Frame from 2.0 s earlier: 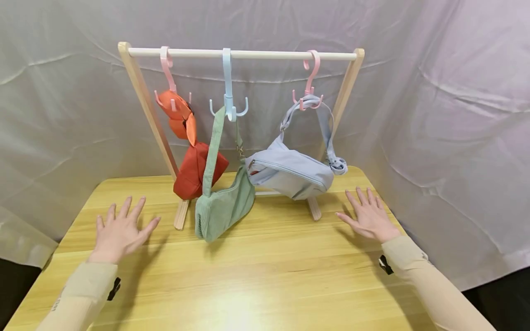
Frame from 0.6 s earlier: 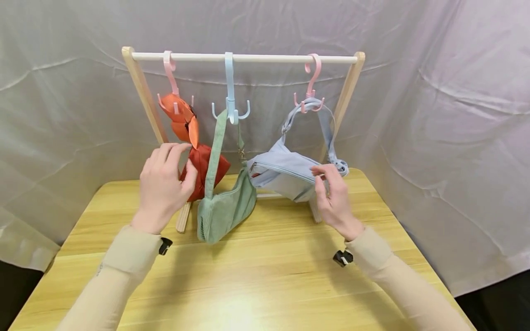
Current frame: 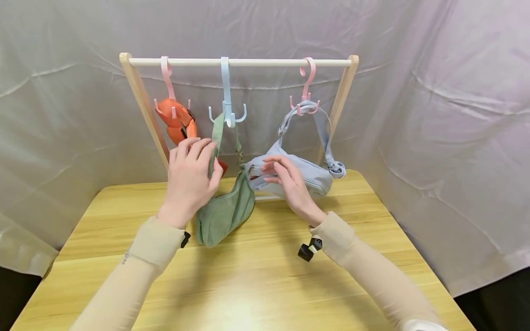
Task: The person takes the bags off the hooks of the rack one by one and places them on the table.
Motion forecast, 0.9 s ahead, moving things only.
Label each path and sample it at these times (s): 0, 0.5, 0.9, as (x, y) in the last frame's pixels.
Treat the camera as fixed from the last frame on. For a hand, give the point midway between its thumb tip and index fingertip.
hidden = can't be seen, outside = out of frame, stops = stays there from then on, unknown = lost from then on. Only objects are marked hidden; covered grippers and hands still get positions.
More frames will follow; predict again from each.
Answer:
left hand: (217, 152) (221, 151) (232, 153)
right hand: (270, 162) (256, 159) (245, 159)

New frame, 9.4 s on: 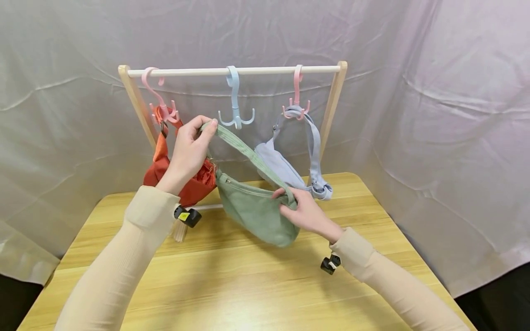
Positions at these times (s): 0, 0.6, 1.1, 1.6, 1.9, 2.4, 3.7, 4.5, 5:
green shoulder bag: (259, 211) (263, 209) (264, 204) (266, 205) (267, 207) (269, 210) (270, 231) (254, 259) (246, 266)
left hand: (218, 126) (208, 153) (218, 173) (243, 191) (239, 185) (233, 182) (233, 216) (224, 235) (218, 239)
right hand: (278, 202) (286, 195) (290, 190) (288, 188) (288, 190) (294, 196) (300, 210) (282, 227) (275, 225)

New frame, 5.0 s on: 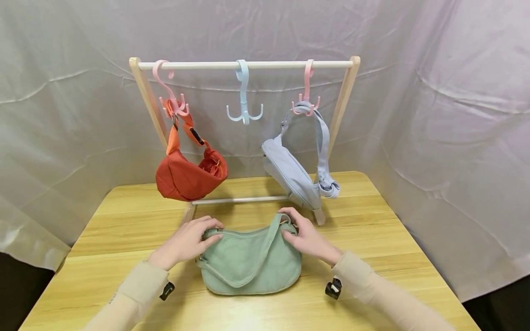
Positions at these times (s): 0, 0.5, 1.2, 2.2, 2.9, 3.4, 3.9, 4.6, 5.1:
left hand: (224, 234) (222, 237) (231, 260) (241, 288) (242, 285) (242, 281) (236, 255) (182, 177) (167, 155)
right hand: (281, 222) (279, 226) (268, 253) (266, 277) (269, 271) (271, 268) (266, 251) (254, 215) (241, 192)

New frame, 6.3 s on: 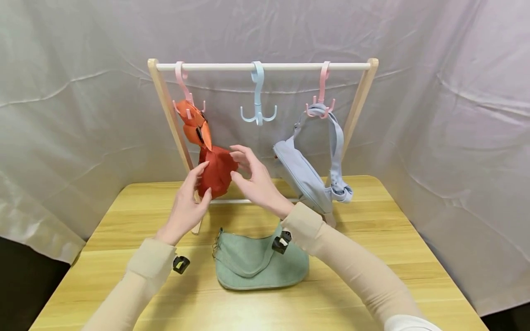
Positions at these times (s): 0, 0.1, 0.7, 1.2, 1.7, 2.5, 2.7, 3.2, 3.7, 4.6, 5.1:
red bag with orange strap: (217, 170) (218, 171) (224, 173) (234, 178) (240, 187) (238, 189) (237, 189) (238, 189) (232, 190) (227, 192) (229, 188)
pink plastic hook hanger: (187, 94) (187, 94) (203, 94) (217, 94) stops
left hand: (212, 176) (216, 176) (239, 176) (254, 184) (235, 174) (196, 102) (197, 98) (212, 107) (210, 109) (207, 115) (208, 115)
right hand: (232, 160) (232, 158) (235, 144) (247, 137) (252, 135) (253, 136) (253, 136) (252, 136) (242, 126) (220, 117) (219, 117)

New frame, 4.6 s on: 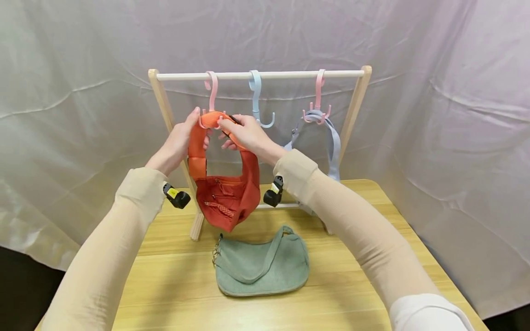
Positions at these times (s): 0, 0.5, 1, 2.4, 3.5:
red bag with orange strap: (227, 197) (229, 193) (226, 191) (219, 186) (220, 182)

